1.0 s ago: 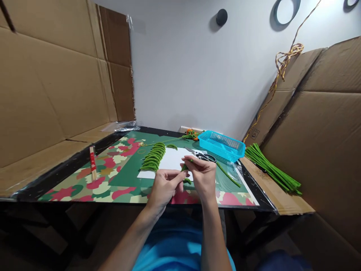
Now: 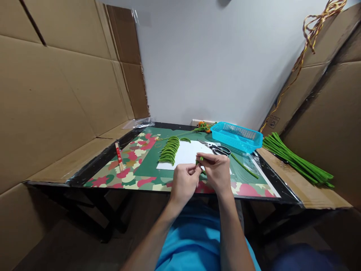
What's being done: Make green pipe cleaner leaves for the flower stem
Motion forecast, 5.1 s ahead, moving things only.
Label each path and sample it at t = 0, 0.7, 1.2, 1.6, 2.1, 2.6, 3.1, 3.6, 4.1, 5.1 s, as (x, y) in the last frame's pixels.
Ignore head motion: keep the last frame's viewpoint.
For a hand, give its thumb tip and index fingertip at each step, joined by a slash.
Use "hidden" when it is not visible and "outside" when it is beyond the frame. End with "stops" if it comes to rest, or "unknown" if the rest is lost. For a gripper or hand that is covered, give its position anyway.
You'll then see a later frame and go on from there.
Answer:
left hand: (202, 164)/(195, 181) (203, 161)/(199, 174) (204, 165)/(202, 170) (202, 160)/(200, 167) (204, 163)/(200, 170) (203, 162)/(201, 167) (202, 166)/(204, 165) (203, 164)/(203, 164) (211, 167)/(207, 171) (205, 169)/(202, 178)
right hand: (197, 158)/(196, 156) (205, 152)/(200, 150) (203, 159)/(195, 156) (204, 159)/(195, 151) (204, 160)/(198, 145) (202, 162)/(196, 157) (203, 164)/(198, 161) (203, 166)/(195, 158) (205, 158)/(200, 153) (201, 161)/(200, 159)

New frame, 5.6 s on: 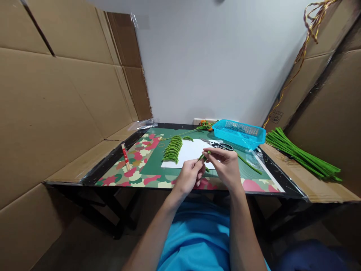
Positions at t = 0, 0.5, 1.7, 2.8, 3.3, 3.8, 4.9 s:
short green pipe cleaner leaf: (203, 156) (201, 157) (209, 160) (202, 158) (197, 157) (195, 159) (192, 140)
short green pipe cleaner leaf: (207, 169) (207, 169) (207, 169) (200, 159) (195, 158) (193, 160) (192, 141)
left hand: (208, 158)/(204, 172) (203, 159)/(201, 174) (205, 170)/(206, 164) (200, 160)/(202, 161) (199, 159)/(199, 155) (199, 160)/(199, 158) (189, 141)/(192, 140)
right hand: (204, 155)/(203, 151) (205, 154)/(198, 150) (213, 160)/(210, 161) (203, 158)/(204, 159) (201, 157)/(202, 158) (201, 161)/(198, 160) (208, 152)/(207, 156)

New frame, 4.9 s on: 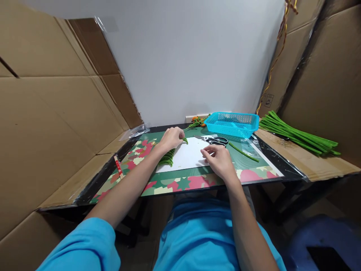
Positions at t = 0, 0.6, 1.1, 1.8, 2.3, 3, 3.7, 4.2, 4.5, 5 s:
short green pipe cleaner leaf: (184, 140) (181, 140) (180, 141) (179, 141) (178, 139) stops
short green pipe cleaner leaf: (184, 142) (182, 142) (180, 142) (179, 143) (178, 140) (176, 142) stops
long green pipe cleaner: hidden hidden hidden hidden hidden hidden hidden (285, 112) (236, 117) (204, 128)
left hand: (182, 141)/(184, 140) (183, 142)/(183, 140) (181, 142)/(179, 140) (178, 142)/(177, 142) (178, 139)/(176, 137) (165, 127)/(167, 129) (177, 140)/(175, 142) (177, 132)/(177, 135) (181, 128)/(179, 113) (182, 129)/(183, 134)
right hand: (201, 151)/(201, 155) (200, 153)/(199, 157) (198, 154)/(198, 159) (198, 155)/(197, 159) (211, 144)/(209, 149) (274, 119)/(272, 116) (282, 126)/(279, 122) (286, 114)/(282, 108) (231, 118)/(230, 115) (203, 132)/(206, 131)

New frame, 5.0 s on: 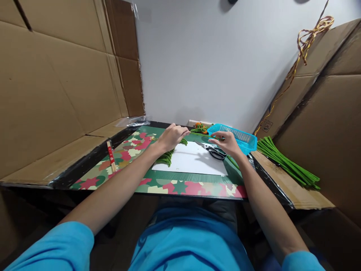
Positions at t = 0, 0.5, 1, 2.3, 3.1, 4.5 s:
long green pipe cleaner: (210, 136) (218, 131) (224, 123) (215, 144) (215, 144) (217, 142)
left hand: (189, 132)/(187, 137) (191, 134)/(188, 138) (216, 147)/(211, 152) (217, 159)/(216, 161) (218, 160)/(216, 161) (218, 162)/(214, 164)
right hand: (208, 140)/(210, 140) (224, 134)/(223, 139) (228, 131)/(220, 129) (214, 140)/(214, 135) (212, 139)/(212, 131) (221, 130)/(215, 135)

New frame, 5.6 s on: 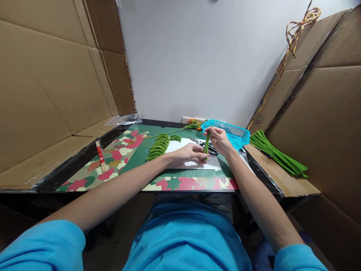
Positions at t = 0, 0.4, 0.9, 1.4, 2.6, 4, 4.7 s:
long green pipe cleaner: (207, 143) (206, 143) (207, 143) (205, 145) (207, 144) (203, 154) (203, 148)
left hand: (210, 157)/(209, 159) (209, 158)/(209, 159) (210, 160)/(208, 162) (208, 161)/(207, 163) (210, 162)/(209, 164) (208, 149)/(208, 152) (208, 157)/(206, 159)
right hand: (209, 127)/(208, 130) (209, 128)/(207, 131) (209, 125)/(206, 132) (206, 127)/(205, 132) (207, 128)/(207, 130) (200, 136)/(200, 135) (201, 131)/(201, 129)

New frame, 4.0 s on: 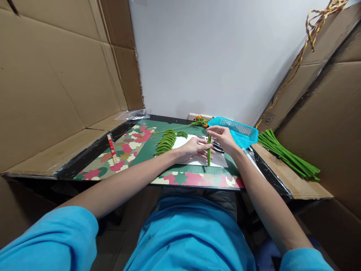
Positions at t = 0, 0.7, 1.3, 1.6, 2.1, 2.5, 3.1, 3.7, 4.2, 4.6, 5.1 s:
long green pipe cleaner: (209, 150) (210, 144) (207, 137) (206, 137) (207, 136) (207, 134) (208, 134) (216, 127) (202, 131) (203, 139) (218, 128)
left hand: (215, 145)/(214, 149) (215, 153)/(212, 156) (210, 146)/(206, 145) (207, 146)/(206, 146) (206, 147)/(206, 147) (206, 147)/(206, 148) (208, 148)/(209, 147) (211, 140)/(208, 142) (198, 120)/(194, 123) (200, 121)/(195, 117) (209, 133)/(206, 136)
right hand: (207, 132)/(207, 131) (208, 127)/(209, 125) (206, 128)/(204, 127) (206, 127)/(204, 129) (204, 132)/(204, 134) (202, 136)/(205, 140) (203, 136)/(205, 139) (213, 124)/(212, 127) (207, 133)/(208, 131) (200, 143)/(201, 145) (210, 127)/(212, 129)

